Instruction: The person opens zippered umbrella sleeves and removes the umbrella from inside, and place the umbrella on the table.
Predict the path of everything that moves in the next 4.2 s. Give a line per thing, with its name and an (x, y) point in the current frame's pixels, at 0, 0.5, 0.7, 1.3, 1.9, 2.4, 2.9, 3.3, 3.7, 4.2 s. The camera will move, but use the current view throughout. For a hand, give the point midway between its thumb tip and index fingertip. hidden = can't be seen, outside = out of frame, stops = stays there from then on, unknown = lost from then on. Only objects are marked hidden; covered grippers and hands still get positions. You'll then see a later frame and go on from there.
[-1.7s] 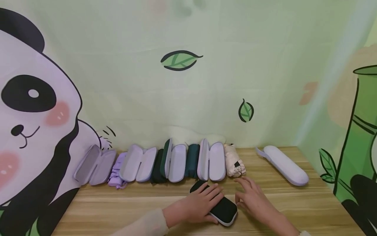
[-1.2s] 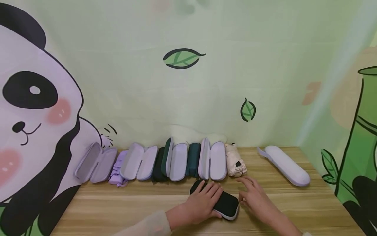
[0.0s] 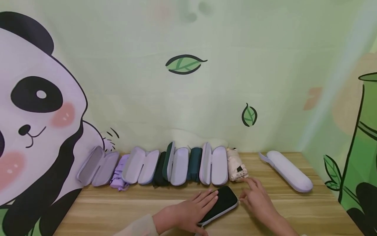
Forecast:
right hand: (234, 194) (234, 198) (232, 202) (221, 208) (213, 213) (210, 215) (209, 216) (218, 203) (240, 188) (241, 185)

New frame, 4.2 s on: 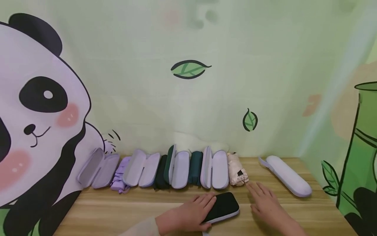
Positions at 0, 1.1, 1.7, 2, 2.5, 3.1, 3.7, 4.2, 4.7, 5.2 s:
black zippered umbrella case: (216, 209) (216, 213) (214, 212) (214, 211) (214, 209) (206, 212) (201, 215) stops
left hand: (210, 204) (229, 224) (222, 225) (222, 223) (218, 213) (203, 218) (193, 219) stops
right hand: (241, 188) (234, 187) (235, 189) (234, 190) (234, 189) (229, 189) (218, 194) (204, 199) stops

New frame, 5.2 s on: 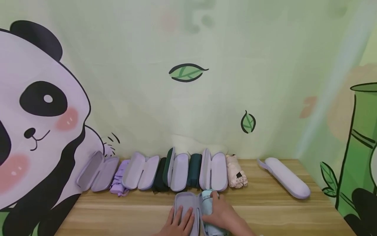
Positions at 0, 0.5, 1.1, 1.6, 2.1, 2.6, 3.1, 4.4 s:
black zippered umbrella case: (199, 216) (200, 215) (200, 215) (202, 214) (211, 217) (232, 218) (251, 209) (264, 191)
light blue folded umbrella: (213, 214) (233, 207) (238, 213) (239, 215) (246, 219) (268, 224) (285, 215) (287, 190)
left hand: (192, 220) (192, 221) (192, 221) (222, 210) (244, 225) (265, 234) (282, 224) (287, 195)
right hand: (203, 199) (221, 191) (226, 198) (228, 193) (250, 192) (275, 194) (301, 195) (305, 197)

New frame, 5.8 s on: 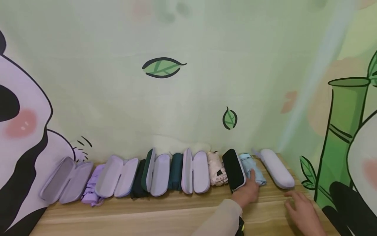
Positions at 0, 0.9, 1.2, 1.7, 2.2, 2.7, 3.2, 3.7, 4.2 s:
pale lavender zippered umbrella case with strap: (277, 168) (277, 168) (277, 168) (274, 167) (276, 174) (276, 179) (276, 184) (275, 190) (266, 201)
right hand: (275, 191) (280, 196) (286, 195) (291, 195) (290, 195) (289, 198) (284, 198) (280, 198) (272, 196)

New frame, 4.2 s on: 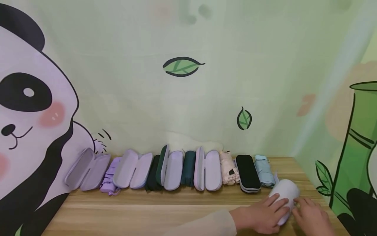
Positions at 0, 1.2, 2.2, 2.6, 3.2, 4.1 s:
pale lavender zippered umbrella case with strap: (280, 201) (232, 218) (216, 223) (207, 226) stops
left hand: (276, 210) (221, 229) (210, 221) (202, 224) (202, 228) unknown
right hand: (285, 199) (276, 194) (236, 198) (218, 200) stops

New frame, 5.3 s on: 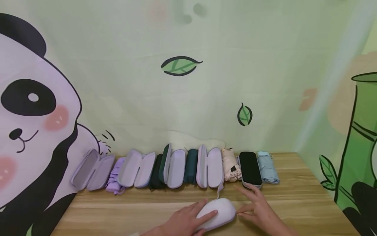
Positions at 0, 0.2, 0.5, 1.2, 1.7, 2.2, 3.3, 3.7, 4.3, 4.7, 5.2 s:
pale lavender zippered umbrella case with strap: (211, 216) (212, 215) (213, 212) (215, 209) (214, 211) (216, 210) (212, 213) (212, 213) (209, 216) (206, 210) (206, 210)
left hand: (208, 213) (209, 211) (210, 208) (215, 210) (211, 224) (214, 222) (213, 216) (210, 216) (207, 211) (206, 203) (203, 206)
right hand: (231, 206) (230, 206) (229, 204) (226, 205) (226, 203) (227, 205) (218, 221) (224, 224) (234, 216) (230, 212) (226, 208)

